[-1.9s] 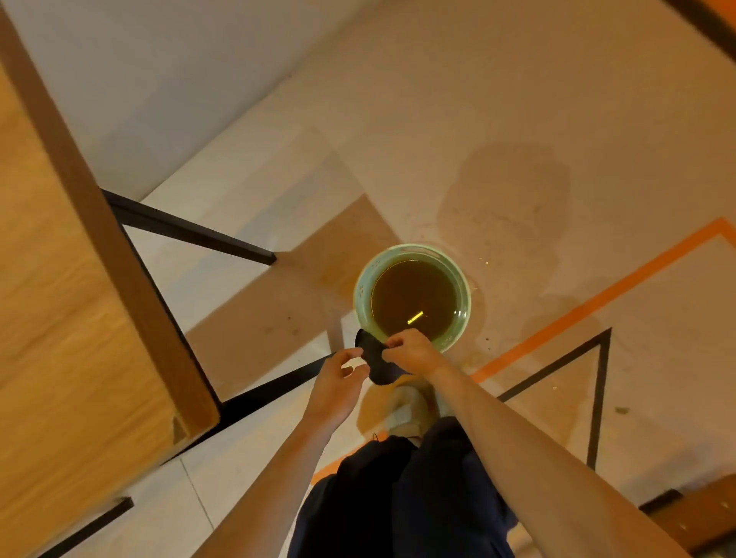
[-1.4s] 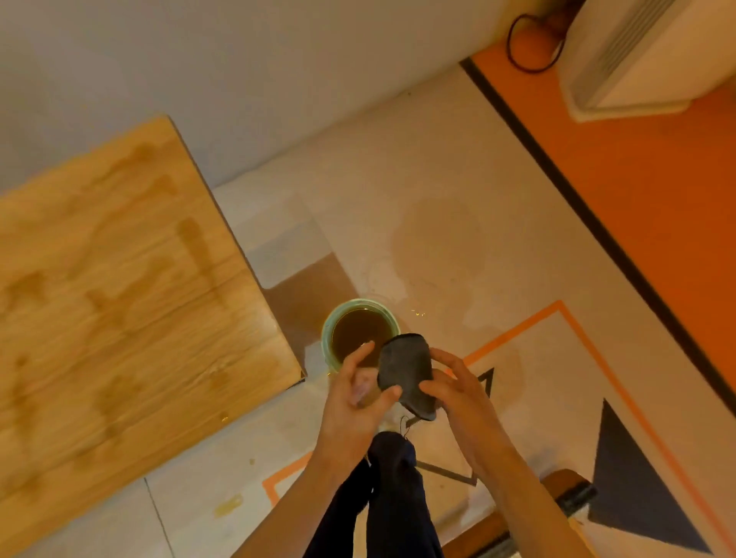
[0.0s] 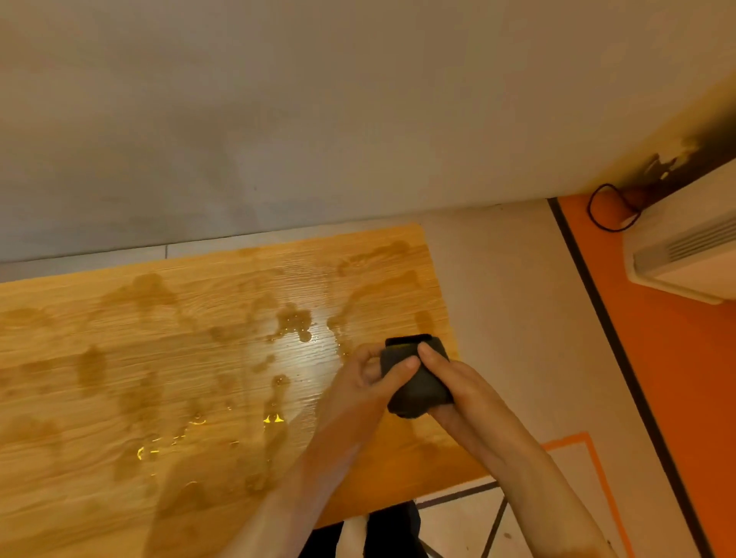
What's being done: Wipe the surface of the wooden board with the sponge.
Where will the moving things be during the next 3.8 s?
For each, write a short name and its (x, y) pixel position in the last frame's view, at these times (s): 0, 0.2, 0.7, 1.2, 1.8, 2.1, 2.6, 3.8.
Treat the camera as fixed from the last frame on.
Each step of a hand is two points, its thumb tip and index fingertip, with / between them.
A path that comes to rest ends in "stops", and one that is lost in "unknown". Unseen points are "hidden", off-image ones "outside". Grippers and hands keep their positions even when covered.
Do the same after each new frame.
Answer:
dark grey sponge cloth: (415, 376) (427, 319) (404, 242) (375, 243) (409, 236) (332, 249) (337, 260) (399, 270)
left hand: (417, 367)/(405, 349) (390, 324)/(390, 309) (283, 300)/(271, 270) (283, 301)/(272, 270) (282, 299)/(269, 268) stops
right hand: (414, 350)/(392, 356) (425, 299)/(413, 295) (385, 243)/(410, 213) (366, 244)/(369, 216) (410, 232)/(422, 207) (321, 256)/(321, 227) (323, 267)/(327, 234) (392, 273)/(393, 245)

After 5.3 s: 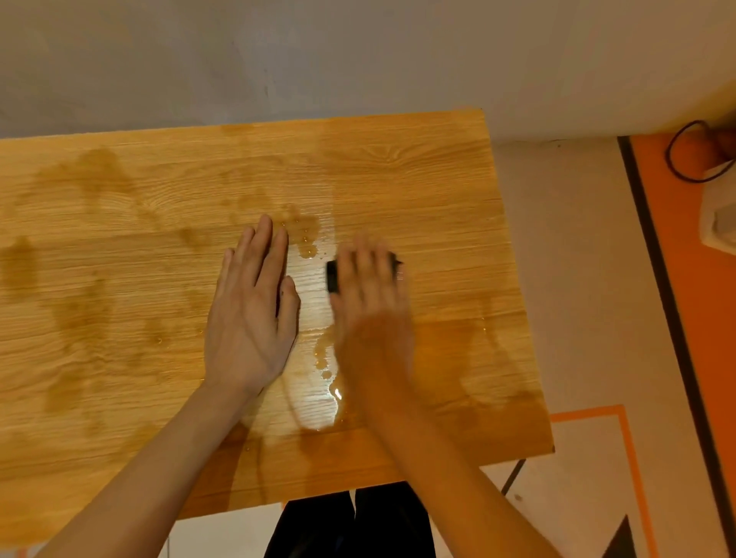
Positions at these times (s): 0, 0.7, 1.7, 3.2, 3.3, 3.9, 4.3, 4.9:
dark grey sponge cloth: (363, 280) (498, 301) (430, 298) (446, 453) (373, 469) (418, 460) (550, 413) (528, 329)
left hand: (286, 275)/(276, 229) (282, 277)/(272, 228) (287, 364)/(279, 313) stops
right hand: (339, 289)/(360, 237) (483, 306)/(514, 265) (411, 294)/(433, 255) (427, 454)/(445, 413) (343, 476)/(359, 437) (407, 461)/(458, 443) (563, 414)/(570, 383) (522, 325)/(540, 307)

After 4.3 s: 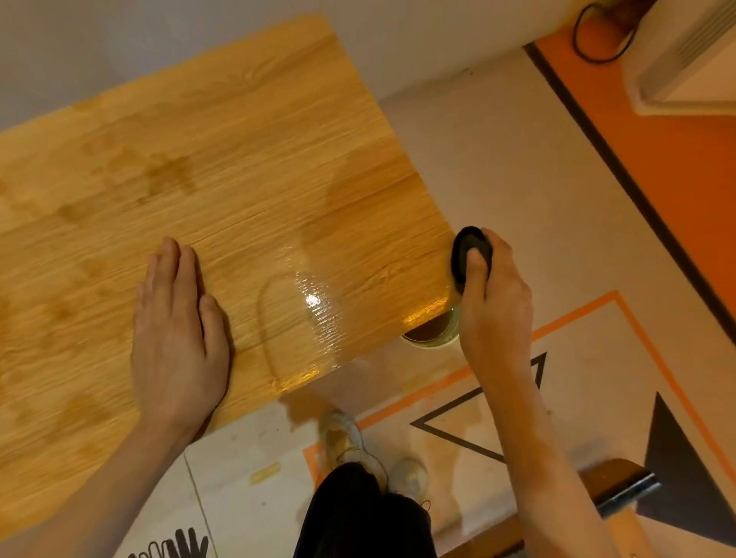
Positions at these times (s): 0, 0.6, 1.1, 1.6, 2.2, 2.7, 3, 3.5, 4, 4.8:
dark grey sponge cloth: (471, 258) (426, 189) (355, 67) (307, 14) (208, 54) (221, 48) (32, 129) (151, 75) (162, 80) (118, 159)
left hand: (201, 294)/(177, 251) (205, 295)/(184, 254) (210, 295)/(196, 256) (106, 223)/(80, 178) (54, 209)/(25, 173) (52, 211)/(25, 177) (55, 209)/(14, 173) (53, 212)/(16, 176) (54, 212)/(13, 172) (44, 215)/(15, 177)
right hand: (478, 249)/(482, 224) (415, 184)/(434, 167) (345, 56)/(360, 57) (303, 12)/outside (176, 14)/(211, 47) (196, 23)/(224, 51) outside/(18, 131) (142, 89)/(141, 60) (147, 87)/(147, 56) (98, 161)/(86, 132)

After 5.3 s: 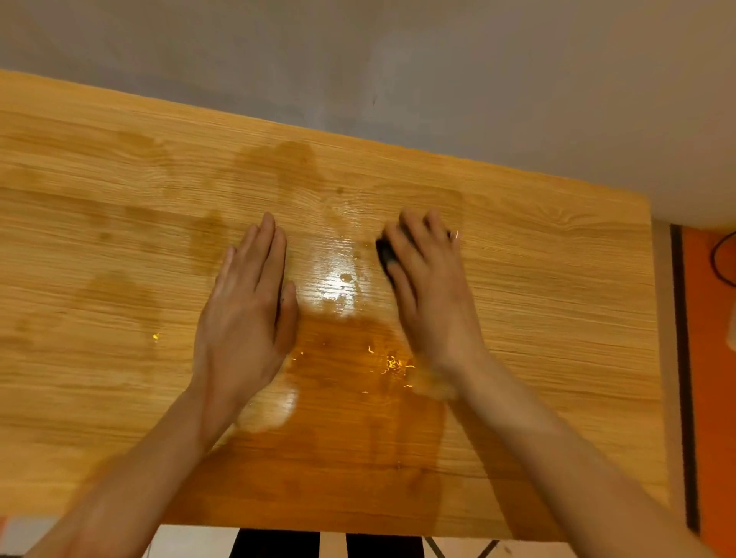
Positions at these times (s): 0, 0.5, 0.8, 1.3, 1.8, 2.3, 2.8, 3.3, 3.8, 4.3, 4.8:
dark grey sponge cloth: (412, 253) (393, 262) (544, 266) (554, 327) (558, 368) (526, 390) (477, 407) (437, 417) (333, 440) (325, 483) (349, 530)
left hand: (288, 279)/(273, 225) (288, 280)/(274, 227) (286, 280)/(273, 227) (288, 280)/(274, 229) (286, 281)/(272, 229) (277, 298)/(272, 245) (252, 378)/(245, 317) (256, 379)/(249, 318) (251, 377)/(243, 317) (247, 395)/(254, 339) (249, 393)/(255, 335)
right hand: (396, 257)/(394, 221) (376, 269)/(374, 223) (535, 264)/(553, 231) (549, 318)/(571, 288) (547, 363)/(567, 325) (510, 387)/(531, 347) (459, 414)/(477, 369) (422, 427)/(426, 385) (319, 452)/(330, 407) (303, 484)/(320, 449) (338, 533)/(381, 509)

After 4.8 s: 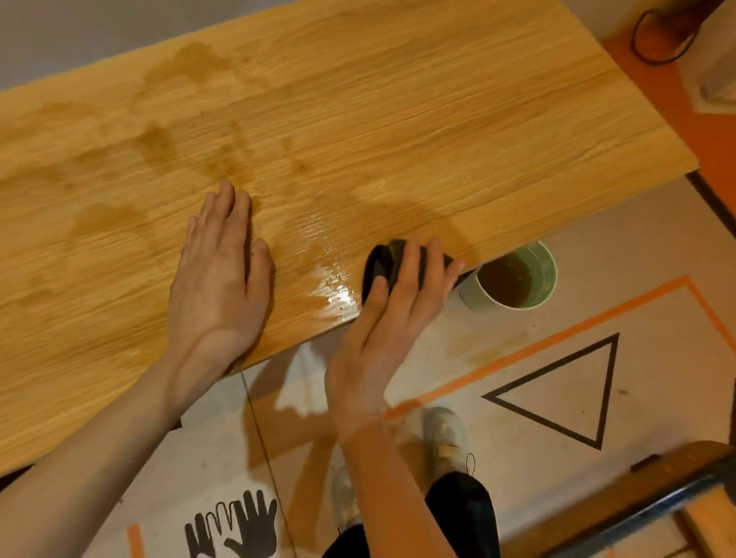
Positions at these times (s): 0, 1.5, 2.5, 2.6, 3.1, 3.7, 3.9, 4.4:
dark grey sponge cloth: (400, 273) (308, 323) (291, 305) (279, 249) (240, 264) (195, 164) (231, 240) (290, 171)
left hand: (256, 238)/(234, 189) (112, 285)/(108, 240) (117, 287)/(113, 241) (117, 285)/(111, 240) (130, 284)/(113, 239) (138, 285)/(120, 238) (107, 261)/(95, 218) (95, 217)/(78, 180)
right hand: (391, 279)/(417, 240) (290, 336)/(295, 289) (272, 313)/(268, 262) (254, 248)/(254, 205) (217, 271)/(206, 240) (168, 166)/(166, 144) (218, 260)/(196, 219) (284, 186)/(260, 146)

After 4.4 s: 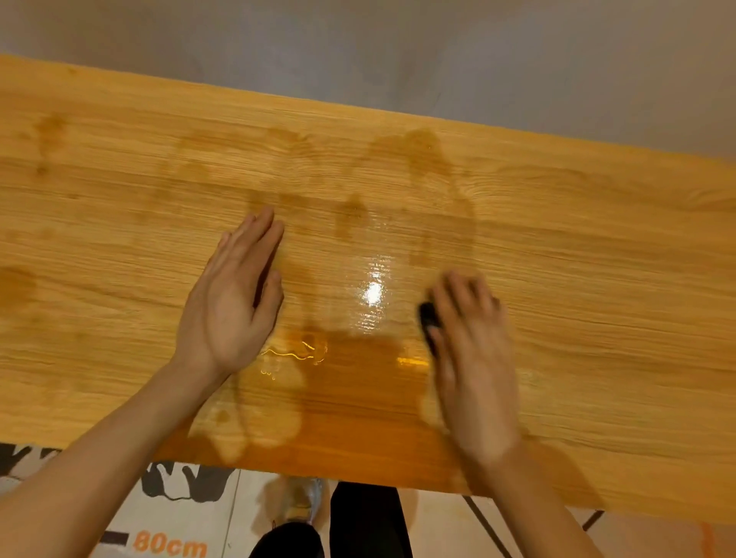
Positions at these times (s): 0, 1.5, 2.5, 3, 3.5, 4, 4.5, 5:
dark grey sponge cloth: (455, 322) (358, 218) (355, 168) (361, 148) (416, 135) (437, 122) (452, 119) (442, 121)
left hand: (274, 268)/(275, 221) (278, 270)/(281, 220) (265, 172)/(270, 127) (263, 173)/(271, 131) (270, 170)/(273, 132) (270, 168)/(274, 130) (266, 168)/(273, 130) (263, 169)/(266, 131)
right hand: (441, 330)/(441, 282) (344, 218)/(348, 178) (342, 174)/(352, 132) (344, 143)/(358, 109) (401, 139)/(415, 100) (429, 111)/(433, 107) (447, 89)/(451, 121) (441, 92)/(442, 118)

